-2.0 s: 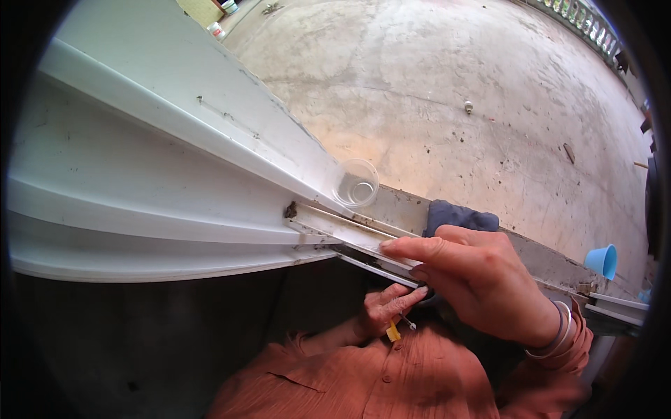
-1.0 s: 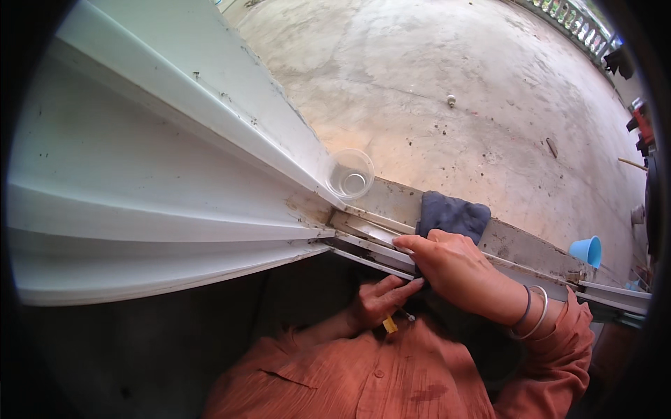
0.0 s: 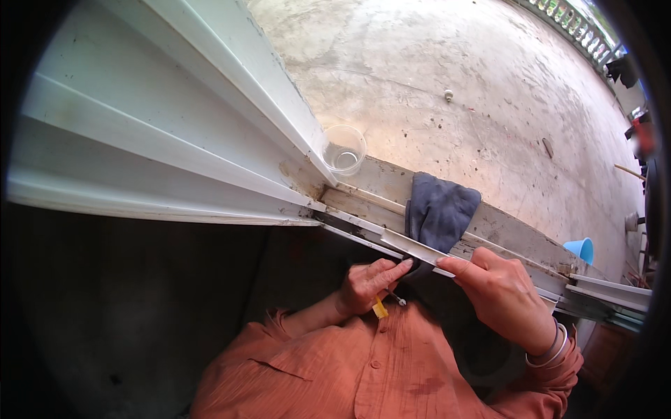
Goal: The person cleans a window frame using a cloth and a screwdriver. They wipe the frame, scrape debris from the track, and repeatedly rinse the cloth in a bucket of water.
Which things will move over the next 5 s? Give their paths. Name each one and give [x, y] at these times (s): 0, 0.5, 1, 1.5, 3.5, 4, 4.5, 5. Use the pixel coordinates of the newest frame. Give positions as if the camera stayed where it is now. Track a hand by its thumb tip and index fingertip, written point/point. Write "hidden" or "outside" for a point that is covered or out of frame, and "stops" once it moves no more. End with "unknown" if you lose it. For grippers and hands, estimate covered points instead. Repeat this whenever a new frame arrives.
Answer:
white plastic strip: [435, 258] [427, 257] [370, 236] [380, 237] [436, 252] [466, 263] [472, 273] [432, 248]
left hand: [391, 280]/[409, 260] [392, 283]/[407, 263] [392, 289]/[402, 278] stops
right hand: [463, 283]/[451, 266] [443, 284]/[428, 260] [394, 276]/[370, 242] [388, 266]/[370, 237] [364, 232]/[360, 224] [392, 260]/[386, 243] [406, 256]/[406, 249] [360, 233]/[362, 228]

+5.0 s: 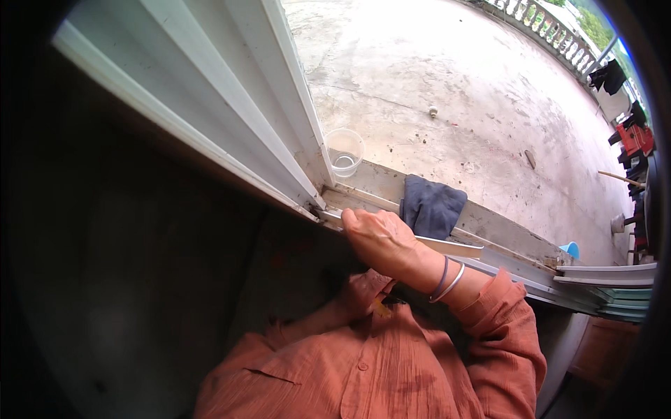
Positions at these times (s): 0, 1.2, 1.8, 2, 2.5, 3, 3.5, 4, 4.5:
white plastic strip: [425, 243] [451, 257] [435, 242] [423, 233] [429, 233] [421, 212] [390, 230] [358, 226] [342, 214]
left hand: [389, 286]/[395, 273] [388, 289]/[392, 280] [385, 288]/[393, 274] [388, 287]/[395, 277] [385, 291]/[398, 272] [393, 292]/[405, 272] [393, 290]/[405, 273] [397, 290]/[411, 272] [389, 285]/[403, 270]
right hand: [356, 231]/[359, 226] [379, 267]/[374, 253] [369, 236]/[362, 217] [361, 224]/[356, 207] [362, 225]/[363, 219] [359, 221]/[358, 212] [412, 245]/[414, 239] [379, 245]/[382, 245] [354, 225]/[364, 224]

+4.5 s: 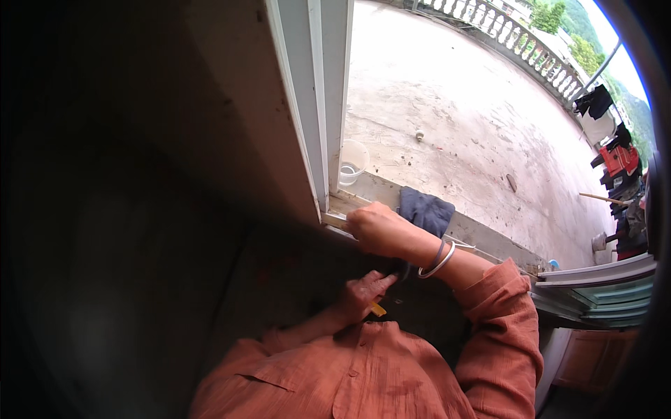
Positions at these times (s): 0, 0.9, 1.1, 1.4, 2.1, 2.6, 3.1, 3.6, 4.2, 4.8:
white plastic strip: [340, 221] [425, 290] [412, 287] [455, 250] [444, 233] [412, 228] [430, 246] [376, 232] [399, 238] [404, 239]
dark gray cloth: [425, 211] [417, 227] [427, 230] [413, 238] [370, 218] [361, 194] [353, 195] [341, 203] [351, 198] [354, 200]
screwdriver and small yellow and blue tools: [377, 309] [342, 292] [360, 293] [347, 301] [358, 321] [343, 293] [348, 257] [339, 247] [347, 248] [353, 249]
clear plastic cup: [352, 162] [352, 162] [352, 162] [352, 162] [352, 162] [352, 162] [352, 162] [336, 162] [518, 216] [529, 258]
left hand: [380, 291]/[395, 275] [368, 266]/[364, 262] [384, 266]/[384, 258] [365, 282]/[380, 279] [365, 299]/[375, 290] [349, 274]/[360, 268] [348, 253]/[355, 212] [338, 249]/[348, 210] [343, 250]/[350, 208] [352, 250]/[355, 210]
right hand: [350, 231]/[360, 231] [430, 298]/[431, 295] [422, 293]/[425, 292] [469, 257]/[469, 260] [389, 228]/[392, 224] [364, 216]/[367, 213] [365, 232]/[367, 225] [337, 184]/[334, 137] [503, 226]/[524, 192] [521, 271]/[544, 241]

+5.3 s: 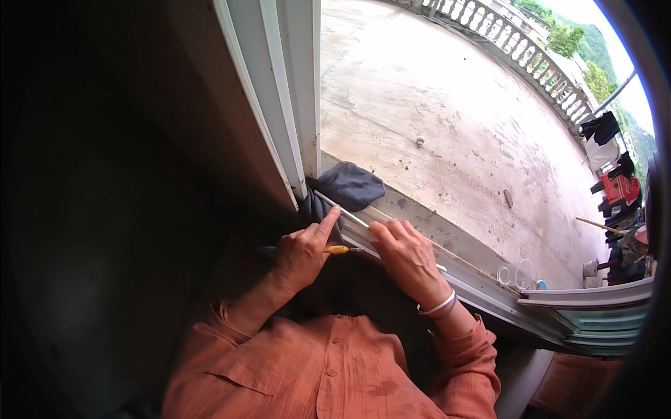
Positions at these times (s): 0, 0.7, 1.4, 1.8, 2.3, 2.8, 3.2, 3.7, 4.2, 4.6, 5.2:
white plastic strip: [365, 225] [410, 230] [320, 188] [353, 138] [423, 240] [315, 284] [295, 297] [286, 278] [299, 286] [298, 293] [290, 277]
dark gray cloth: [341, 194] [332, 190] [319, 203] [323, 171] [351, 214] [344, 220] [347, 234] [317, 189] [318, 217] [336, 234] [313, 223]
screwdriver and small yellow and blue tools: [331, 249] [313, 269] [300, 277] [305, 295] [283, 264] [265, 276] [257, 305] [249, 294] [269, 290] [271, 311] [266, 294]
left hand: [331, 245]/[337, 207] [317, 254]/[327, 238] [316, 244]/[330, 232] [321, 258]/[336, 244] [317, 260]/[324, 254] [301, 263]/[305, 263] [305, 298]/[304, 297] [293, 280]/[295, 278] [307, 283]/[304, 282] [308, 299]/[308, 295] [301, 284]/[299, 282]
right hand: [385, 241]/[382, 228] [357, 220]/[354, 207] [326, 189]/[333, 200] [356, 139]/[364, 156] [422, 249]/[424, 248] [392, 228]/[385, 214] [396, 218]/[394, 209] [339, 152]/[357, 143] [344, 188]/[349, 182] [358, 203]/[361, 183] [329, 214]/[320, 180]

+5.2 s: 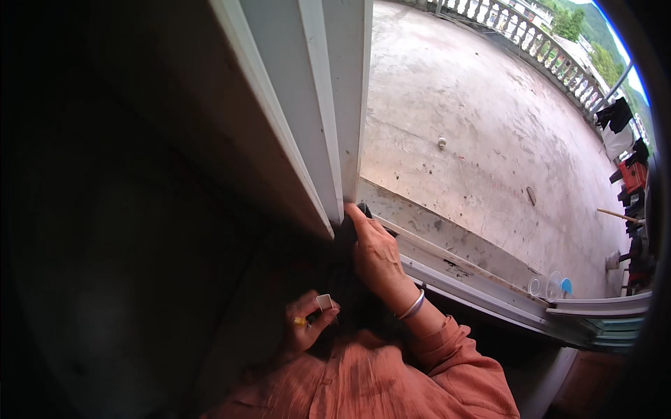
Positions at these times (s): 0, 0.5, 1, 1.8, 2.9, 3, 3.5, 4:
white plastic strip: [325, 303] [358, 302] [400, 328] [363, 314] [365, 321] [371, 319] [451, 270] [453, 263]
dark gray cloth: [347, 249] [392, 276] [433, 297] [358, 254] [360, 264] [360, 264] [355, 266] [360, 268]
screwdriver and small yellow and blue tools: [301, 322] [332, 317] [372, 340] [337, 334] [324, 314] [329, 313] [332, 295] [333, 297]
left hand: [336, 310]/[334, 308] [368, 314]/[366, 310] [400, 335]/[402, 330] [370, 323]/[369, 317] [361, 310]/[366, 308] [364, 309]/[370, 305] [360, 291]/[364, 293] [364, 295]/[366, 295]
right hand: [363, 239]/[352, 206] [411, 263]/[407, 242] [455, 287]/[459, 267] [376, 266]/[360, 247] [371, 329]/[376, 322] [379, 327]/[379, 323] [394, 253]/[397, 253] [395, 254]/[400, 252]

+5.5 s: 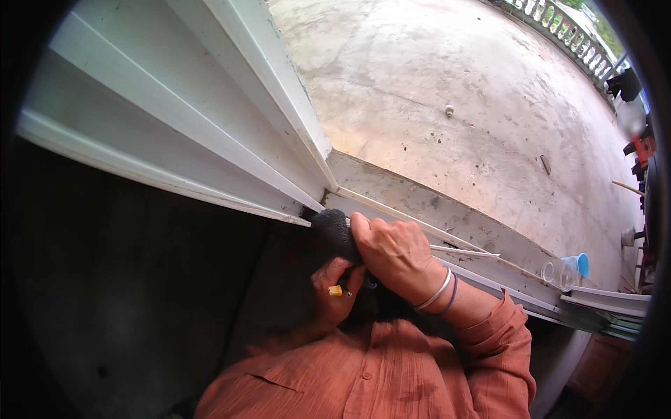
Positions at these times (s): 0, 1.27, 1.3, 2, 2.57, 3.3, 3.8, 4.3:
white plastic strip: [434, 248] [435, 234] [439, 231] [471, 246] [501, 255] hidden hidden hidden
dark gray cloth: [334, 235] [346, 236] [350, 236] [365, 280] [414, 362] [462, 391] [469, 381] [448, 365]
screwdriver and small yellow and blue tools: [338, 290] [345, 276] [344, 276] [299, 326] [342, 361] [473, 372] [429, 380] [445, 373]
left hand: [362, 269]/[358, 267] [377, 270]/[373, 270] [374, 271]/[370, 271] [337, 304]/[334, 301] [379, 349]/[378, 347] [469, 385]/[470, 380] [441, 384]/[441, 383] [449, 376]/[453, 373]
right hand: [369, 239]/[373, 235] [374, 241]/[382, 237] [372, 240]/[379, 236] [425, 249]/[435, 247] [449, 257]/[470, 245] outside [424, 400]/[441, 399] [431, 354]/[437, 348]

